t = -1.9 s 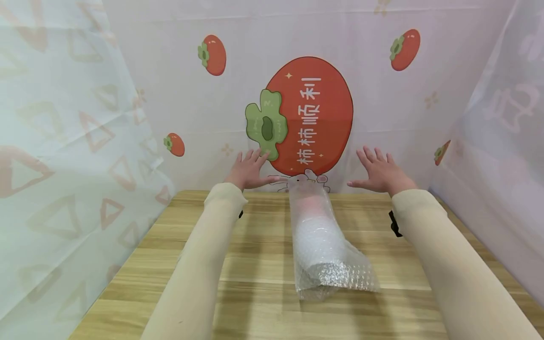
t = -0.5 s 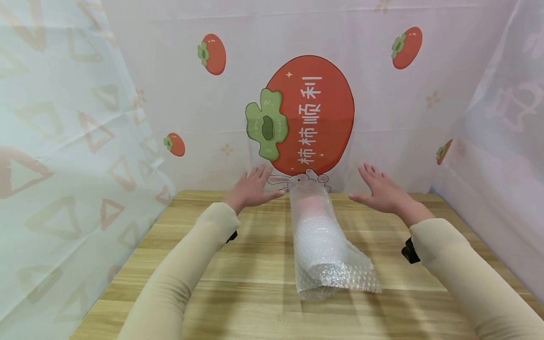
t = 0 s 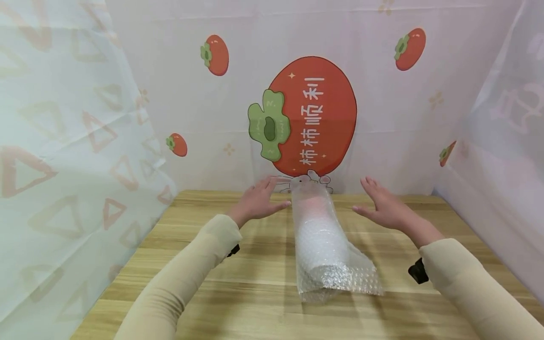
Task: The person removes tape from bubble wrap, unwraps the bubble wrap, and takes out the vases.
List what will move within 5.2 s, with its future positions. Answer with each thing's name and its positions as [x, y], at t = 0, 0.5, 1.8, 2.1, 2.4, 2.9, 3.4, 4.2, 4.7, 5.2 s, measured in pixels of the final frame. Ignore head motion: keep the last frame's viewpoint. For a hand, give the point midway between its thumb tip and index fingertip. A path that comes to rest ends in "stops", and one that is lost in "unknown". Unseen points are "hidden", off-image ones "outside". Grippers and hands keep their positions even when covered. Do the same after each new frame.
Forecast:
left hand: [283, 192] [288, 205] [303, 225] [307, 224] stops
right hand: [355, 195] [353, 208] [343, 230] [340, 233] stops

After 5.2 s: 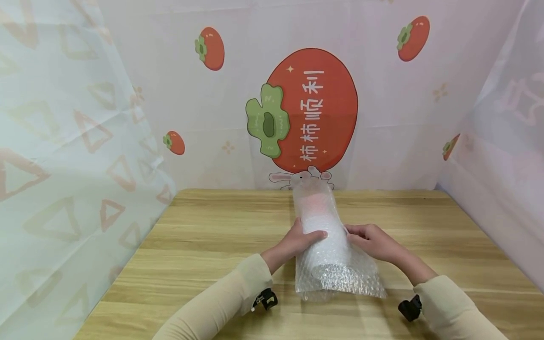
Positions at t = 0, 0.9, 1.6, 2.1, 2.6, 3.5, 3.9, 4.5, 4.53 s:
right hand: [340, 232] [343, 220] [333, 219] [333, 220] [334, 220] [334, 219] [335, 218] [338, 212] [338, 212]

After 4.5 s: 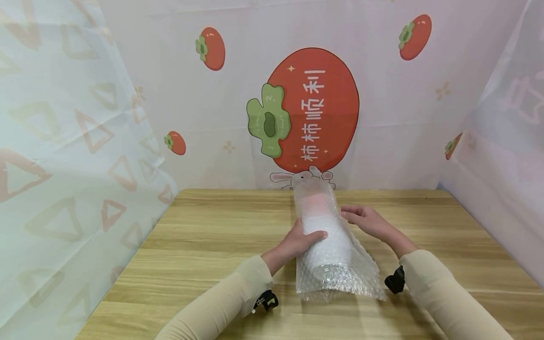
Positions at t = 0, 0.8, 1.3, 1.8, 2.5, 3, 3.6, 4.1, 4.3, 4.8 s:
right hand: [339, 212] [331, 208] [329, 209] [329, 209] [329, 209] [332, 207] [332, 206] [334, 204] [336, 202] [334, 198]

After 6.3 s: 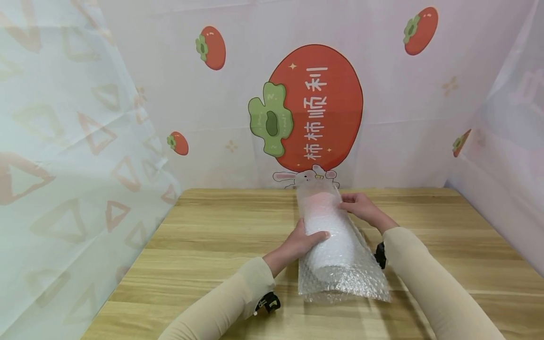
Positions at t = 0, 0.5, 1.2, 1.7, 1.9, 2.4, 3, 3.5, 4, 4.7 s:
right hand: [336, 203] [342, 205] [355, 211] [361, 224] [361, 228] [367, 230] [365, 227] [360, 236] [360, 242] [360, 245]

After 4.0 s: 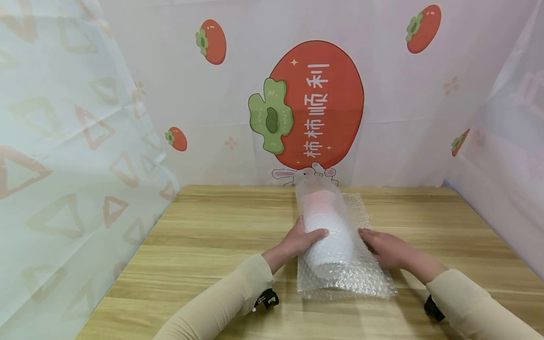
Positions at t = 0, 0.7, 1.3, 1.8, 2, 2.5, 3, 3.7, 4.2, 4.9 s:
left hand: [309, 222] [311, 222] [313, 217] [323, 214] [330, 215] [333, 218] [329, 217] [314, 215] [313, 216] [319, 217]

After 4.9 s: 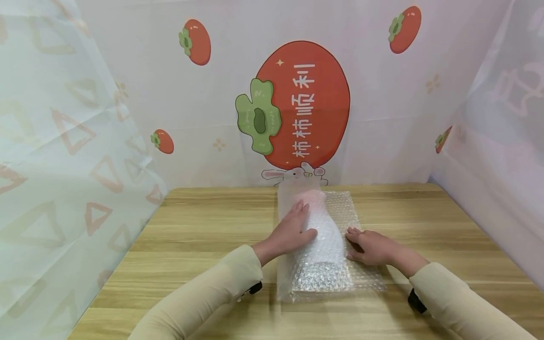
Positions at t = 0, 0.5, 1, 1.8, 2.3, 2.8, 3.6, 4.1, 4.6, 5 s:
clear bubble wrap sheet: [320, 241] [320, 241] [320, 241] [316, 243] [313, 243] [310, 244] [309, 245] stops
left hand: [308, 217] [313, 212] [316, 217] [301, 217] [289, 217] [286, 217] [279, 220] [275, 224] [263, 224] [259, 223]

